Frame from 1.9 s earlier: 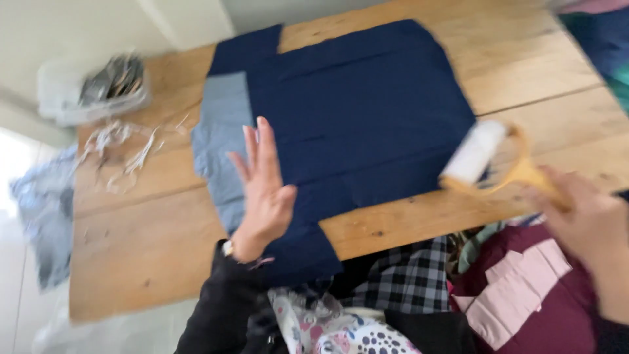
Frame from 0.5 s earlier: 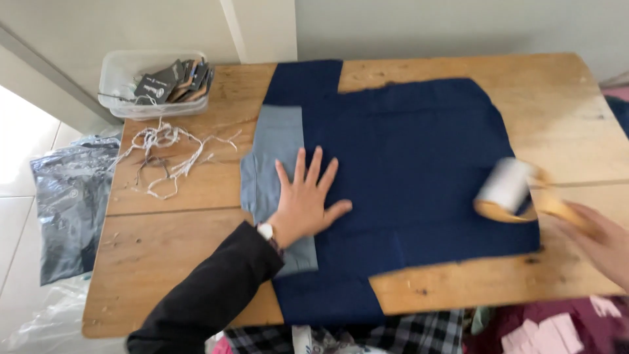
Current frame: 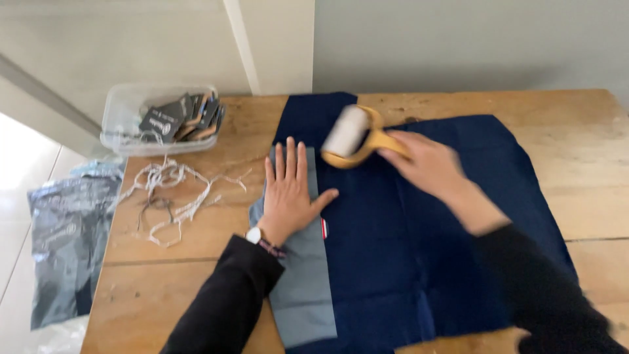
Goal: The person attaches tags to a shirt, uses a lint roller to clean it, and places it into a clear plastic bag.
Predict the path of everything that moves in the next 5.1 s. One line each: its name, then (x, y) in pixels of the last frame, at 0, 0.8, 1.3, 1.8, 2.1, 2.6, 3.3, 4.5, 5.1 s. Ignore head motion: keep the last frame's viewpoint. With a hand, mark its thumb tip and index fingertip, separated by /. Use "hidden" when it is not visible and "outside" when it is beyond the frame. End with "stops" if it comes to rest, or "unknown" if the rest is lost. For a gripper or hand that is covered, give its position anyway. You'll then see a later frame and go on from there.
lint roller with yellow handle: (366, 139) (568, 168) (580, 228) (506, 289) outside outside stops
left hand: (340, 194)/(302, 145) (341, 191)/(316, 145) (400, 272)/(390, 216) (394, 281)/(391, 223) (407, 300)/(407, 238) (452, 320)/(433, 241) (365, 254)/(333, 190) (334, 281)/(322, 232) outside/(281, 346)
right hand: (386, 153)/(391, 135) (577, 189)/(594, 177) (595, 253)/(610, 245) (530, 315)/(542, 292) outside (455, 277)/(468, 236) (452, 254)/(461, 210) (473, 279)/(470, 238) (505, 306)/(502, 261)

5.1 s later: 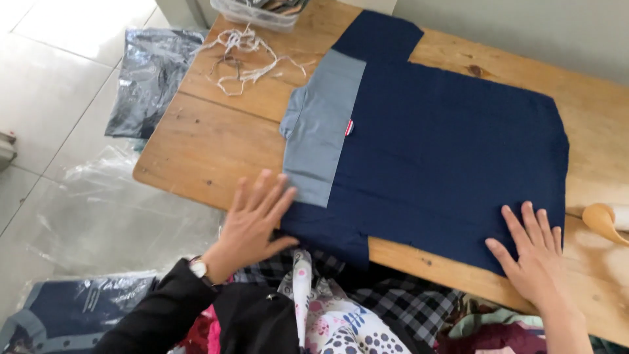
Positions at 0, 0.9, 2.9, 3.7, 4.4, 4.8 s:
navy shirt with gray collar and yoke: (413, 152) (426, 137) (418, 156) stops
lint roller with yellow handle: (611, 222) (611, 222) (525, 214) (352, 121) (595, 279) (500, 177)
left hand: (300, 241)/(295, 190) (345, 145)/(342, 146) (243, 170)/(243, 129) (289, 158)/(288, 96) (368, 205)/(386, 167) (416, 252)/(440, 218)
right hand: (493, 243)/(506, 209) (543, 213)/(537, 206) (507, 240)/(522, 219) (365, 132)/(369, 114) (611, 295)/(614, 285) (527, 199)/(544, 183)

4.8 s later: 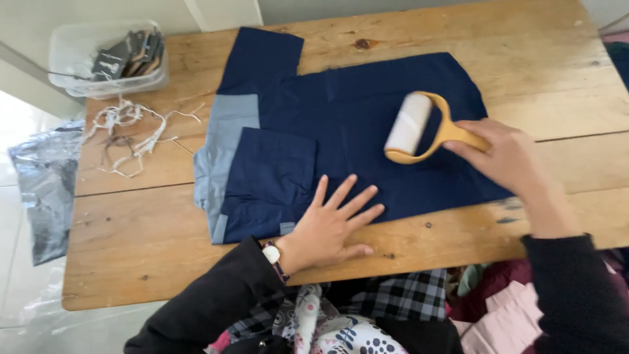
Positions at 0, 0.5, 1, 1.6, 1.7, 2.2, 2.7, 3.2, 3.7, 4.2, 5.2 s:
navy shirt with gray collar and yoke: (344, 148) (344, 148) (344, 148) (344, 148) (344, 148) (344, 148) (344, 148) (348, 161) (349, 157) (339, 168) (339, 168)
lint roller with yellow handle: (432, 131) (420, 106) (234, 82) (336, 84) (387, 83) (546, 92) stops
left hand: (373, 251)/(382, 206) (287, 152)/(251, 94) (231, 116)/(171, 86) (263, 122)/(243, 97) (264, 123)/(243, 97) (272, 113)/(246, 78) (275, 152)/(257, 117) (240, 68)/(225, 61) (219, 54)/(214, 53) (210, 170)/(207, 158) (267, 208)/(282, 147)
right hand: (456, 148)/(465, 126) (439, 126)/(446, 103) (243, 88)/(246, 69) (350, 89)/(352, 71) (402, 93)/(406, 76) (538, 127)/(531, 101) (390, 141)/(395, 110) (406, 72)/(402, 62) (412, 74)/(415, 69) (395, 159)/(393, 123) (395, 145)/(394, 112)

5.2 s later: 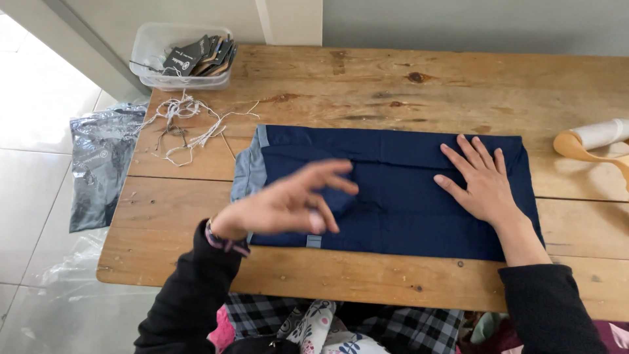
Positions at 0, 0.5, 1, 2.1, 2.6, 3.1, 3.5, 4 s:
lint roller with yellow handle: (604, 146) (604, 146) hidden (348, 198) (400, 139) (497, 190) (592, 242) (591, 186)
left hand: (324, 218)/(345, 164) (288, 147)/(273, 113) (190, 121)/(183, 104) (151, 132)/(150, 104) (321, 176)/(311, 134) (321, 178)/(314, 136) (320, 179)/(313, 137) (340, 177)/(336, 136)
right hand: (440, 178)/(442, 146) (524, 147)/(527, 143) unknown

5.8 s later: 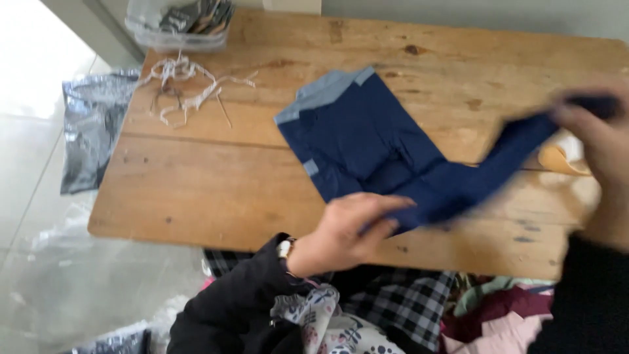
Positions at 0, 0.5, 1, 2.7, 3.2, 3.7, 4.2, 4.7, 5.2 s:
navy shirt with gray collar and yoke: (403, 162) (341, 134) (346, 123) (347, 134) stops
lint roller with yellow handle: (565, 157) (565, 157) (565, 157) (565, 157) (565, 157) (565, 157) (548, 157) (284, 99) (343, 64)
left hand: (395, 220)/(407, 201) (290, 130)/(271, 106) (289, 131)/(283, 103) (274, 121)/(275, 112) (265, 118)/(262, 98) (343, 170)/(335, 127) (348, 221)/(357, 168) (282, 155)/(238, 100) (337, 179)/(337, 131)
right hand: (527, 91)/(532, 78) (349, 55)/(345, 47) (307, 200)/(297, 162) unknown

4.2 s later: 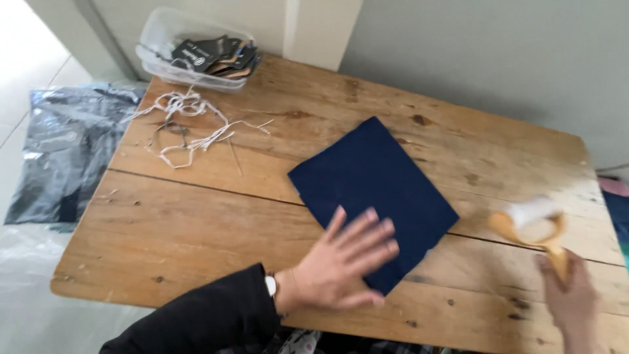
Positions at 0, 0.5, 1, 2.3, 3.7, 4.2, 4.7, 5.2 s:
navy shirt with gray collar and yoke: (374, 199) (374, 199) (374, 199) (374, 199) (388, 233) (399, 195) (383, 200) (383, 200)
lint roller with yellow handle: (539, 231) (311, 153) (367, 120) (520, 252) (526, 245) (526, 245) (512, 232) (355, 147)
left hand: (381, 300)/(394, 244) (322, 226)/(283, 165) (360, 243)/(359, 191) (363, 284)/(352, 232) (401, 185)/(404, 180) (334, 213)/(340, 210) (350, 268)/(343, 265) (352, 279)/(349, 276)
right hand: (541, 258)/(557, 255) (327, 171)/(331, 150) (375, 140)/(385, 127) (527, 273)/(538, 251) (420, 287)/(460, 256) (459, 254)/(452, 247) (522, 257)/(534, 249) (365, 165)/(373, 150)

